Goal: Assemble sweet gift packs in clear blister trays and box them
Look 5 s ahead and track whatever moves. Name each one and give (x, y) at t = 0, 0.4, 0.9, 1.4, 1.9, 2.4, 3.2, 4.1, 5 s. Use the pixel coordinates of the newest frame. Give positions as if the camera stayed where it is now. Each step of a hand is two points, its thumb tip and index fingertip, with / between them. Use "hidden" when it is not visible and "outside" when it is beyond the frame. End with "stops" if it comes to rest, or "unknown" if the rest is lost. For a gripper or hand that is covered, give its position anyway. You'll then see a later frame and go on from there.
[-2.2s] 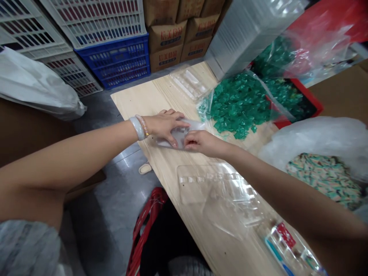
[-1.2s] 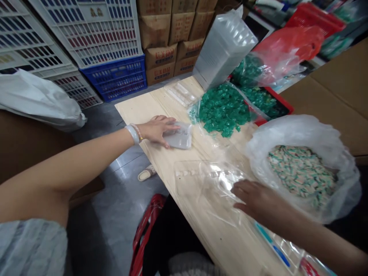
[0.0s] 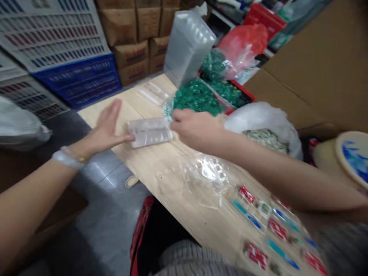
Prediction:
clear blister tray: hidden (221, 172) (207, 235) (199, 214) stops
clear blister tray: hidden hidden (226, 183) (209, 185) (200, 160) (200, 160) hidden hidden hidden
clear blister tray: hidden (175, 180) (166, 180) (164, 167) stops
green wrapped sweet: hidden hidden hidden hidden hidden (240, 141) (224, 213) hidden (214, 210)
green wrapped sweet: hidden hidden hidden hidden hidden (199, 111) (212, 211) hidden hidden
left hand: (146, 143)/(138, 111) (194, 191)/(203, 187) (174, 202)/(190, 194) (187, 183)/(189, 169) (202, 107)/(199, 102) (202, 118)/(208, 112) (223, 220)/(224, 216) (234, 226)/(238, 225) (216, 219)/(221, 212)
right hand: (185, 138)/(180, 140) (245, 179)/(240, 177) outside/(238, 275) (233, 185)/(227, 185) (211, 110)/(207, 105) (246, 144)/(241, 140) (235, 224)/(229, 217) (242, 231)/(234, 221) (220, 220)/(216, 213)

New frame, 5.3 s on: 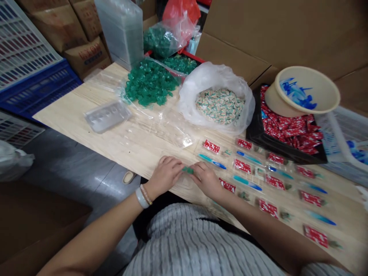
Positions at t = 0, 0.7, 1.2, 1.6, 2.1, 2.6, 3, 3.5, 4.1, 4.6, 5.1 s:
clear blister tray: (184, 176) (182, 180) (181, 180) (178, 178) (175, 175) stops
left hand: (182, 173)/(186, 166) (185, 173)/(186, 169) (185, 173)/(188, 170) (182, 174)/(185, 166) (174, 160)/(179, 153) (147, 97)/(148, 95) (148, 86)/(150, 83) (155, 88)/(157, 91) (152, 93)/(151, 100) (166, 160)/(167, 156) (167, 163)/(168, 156)
right hand: (191, 174)/(188, 169) (191, 174)/(188, 173) (191, 174)/(187, 173) (189, 175)/(187, 168) (187, 162)/(184, 155) (170, 93)/(167, 93) (163, 87)/(162, 84) (160, 89)/(162, 89) (164, 97)/(168, 98) (176, 168)/(173, 165) (173, 172)/(171, 168)

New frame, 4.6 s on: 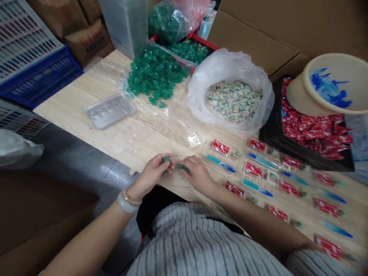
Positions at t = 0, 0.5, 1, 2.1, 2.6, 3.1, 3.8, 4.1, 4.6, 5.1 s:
green wrapped sweet: (166, 159) (167, 162) (173, 166) (174, 172) (177, 166) (169, 167) (171, 172) (175, 169) stops
green wrapped sweet: hidden hidden hidden hidden (155, 174) (154, 167) (158, 171) (160, 169) (155, 170) (168, 171)
left hand: (172, 163)/(172, 157) (172, 166)/(173, 157) (173, 167)/(176, 159) (174, 172)/(173, 175) (163, 165)/(163, 169) (156, 171)/(162, 164) (155, 170)/(162, 167) (159, 170)/(164, 165) (157, 171)/(161, 162) (167, 173)/(172, 167)
right hand: (181, 170)/(178, 167) (178, 174)/(176, 170) (175, 170)/(170, 164) (178, 174)/(173, 175) (176, 171)/(173, 170) (167, 172)/(170, 169) (173, 175)/(174, 169) (175, 159)/(174, 159) (174, 149)/(175, 150) (168, 159)/(171, 157)

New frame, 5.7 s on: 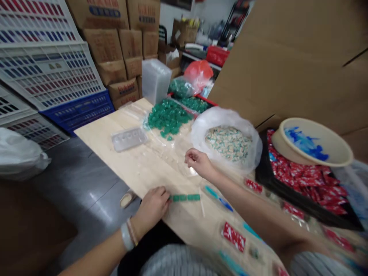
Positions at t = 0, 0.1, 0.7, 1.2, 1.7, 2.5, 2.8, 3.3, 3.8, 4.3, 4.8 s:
clear blister tray: (183, 203) (183, 203) (183, 203) (186, 202) (187, 204) (187, 204) (188, 204) (187, 204) (185, 194) (181, 202) (181, 202)
green wrapped sweet: (190, 198) (190, 198) (190, 198) (194, 194) (194, 195) (195, 195) (194, 197) (193, 200) (191, 190) (189, 198) (189, 198)
green wrapped sweet: (183, 198) (183, 198) (183, 198) (186, 195) (187, 196) (188, 197) (188, 198) (186, 199) (184, 187) (181, 196) (181, 196)
green wrapped sweet: (176, 198) (176, 198) (176, 198) (180, 196) (180, 197) (181, 198) (181, 198) (179, 199) (178, 187) (174, 194) (174, 194)
green wrapped sweet: (167, 190) (167, 189) (164, 185) (175, 197) (175, 199) (175, 199) hidden hidden hidden (170, 207) (170, 207)
green wrapped sweet: hidden hidden hidden hidden hidden hidden hidden hidden hidden (175, 141) (170, 156)
left hand: (169, 199)/(172, 198) (168, 196)/(175, 195) (166, 186)/(169, 182) (173, 201)/(178, 198) (173, 202)/(179, 197) (175, 204)/(179, 192) (174, 203)/(177, 200) (171, 199)/(177, 199) (172, 196)/(180, 183) (167, 132)/(168, 131) (167, 134)/(169, 133)
right hand: (188, 157)/(187, 157) (194, 134)/(194, 134) (207, 101)/(206, 104) (184, 210)/(178, 207) (180, 210)/(174, 205) (187, 212)/(183, 212) (193, 209)/(191, 210) (215, 124)/(214, 124) (181, 117)/(180, 117) (175, 138)/(172, 137) (169, 152)/(169, 152)

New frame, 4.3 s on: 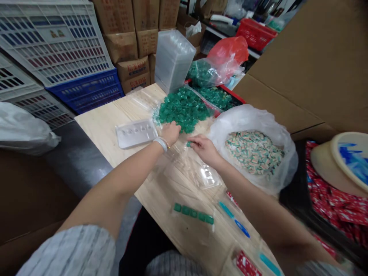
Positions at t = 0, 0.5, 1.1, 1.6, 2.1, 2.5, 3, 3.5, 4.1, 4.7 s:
green wrapped sweet: (189, 144) (179, 164) (182, 163) (176, 182) (183, 175) stops
green wrapped sweet: hidden hidden hidden hidden (172, 180) (182, 177) (179, 176) (176, 172) stops
left hand: (179, 132)/(180, 130) (179, 134)/(181, 132) (165, 177)/(171, 176) (171, 183)/(175, 181) (171, 181)/(176, 176) (185, 176)/(185, 179) (171, 176)/(176, 176) (170, 172)/(173, 168) (180, 124)/(182, 120) (177, 123)/(180, 121)
right hand: (190, 142)/(185, 140) (181, 161)/(180, 159) (186, 163)/(182, 160) (180, 185)/(175, 177) (202, 167)/(198, 158) (182, 181)/(179, 174) (181, 177)/(180, 174) (188, 176)/(186, 167) (189, 120)/(185, 119) (200, 137)/(197, 133)

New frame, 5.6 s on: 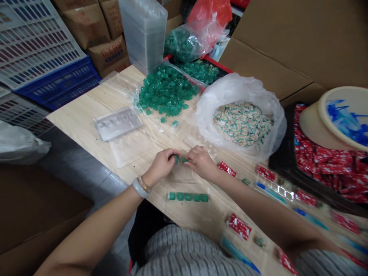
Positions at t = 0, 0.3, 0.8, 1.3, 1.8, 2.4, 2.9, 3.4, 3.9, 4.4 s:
clear blister tray: (185, 166) (185, 166) (185, 166) (185, 166) (185, 166) (185, 166) (185, 166) (180, 172) (174, 177) (174, 177)
clear blister tray: (129, 149) (129, 149) (129, 149) (129, 149) (129, 149) (129, 149) (129, 149) (133, 150) (141, 156) (152, 177)
green wrapped sweet: (170, 158) (170, 158) (170, 158) (170, 158) (170, 158) (170, 158) (170, 158) (174, 166) (175, 169) hidden
green wrapped sweet: (162, 157) (162, 157) (162, 157) (162, 157) (162, 157) (162, 157) (162, 157) (167, 165) (169, 168) hidden
green wrapped sweet: (185, 160) (181, 161) (179, 161) (177, 162) (175, 162) (175, 162) (175, 162) (181, 166) (184, 170) (184, 170)
green wrapped sweet: (176, 158) (176, 157) (185, 160) (185, 164) (182, 163) (182, 163) (182, 163) (188, 167) (188, 170) (189, 173)
green wrapped sweet: hidden hidden hidden hidden hidden (167, 110) (192, 162) (193, 168) (194, 171) (195, 174)
green wrapped sweet: hidden hidden hidden hidden hidden hidden (162, 140) (140, 141) (138, 155) (149, 170)
left hand: (172, 159)/(181, 156) (173, 158)/(182, 155) (186, 158)/(186, 158) (176, 167)/(180, 163) (166, 135)/(169, 130) (150, 108)/(153, 108) (162, 139)/(164, 133) (142, 144)/(145, 139) (135, 158)/(139, 151) (149, 174)/(150, 168)
right hand: (185, 164)/(186, 161) (182, 163)/(182, 162) (190, 161)/(187, 159) (187, 166)/(184, 164) (182, 141)/(180, 134) (169, 115)/(165, 112) (192, 166)/(189, 164) (195, 171)/(194, 169) (156, 147)/(156, 150) (155, 170)/(160, 172)

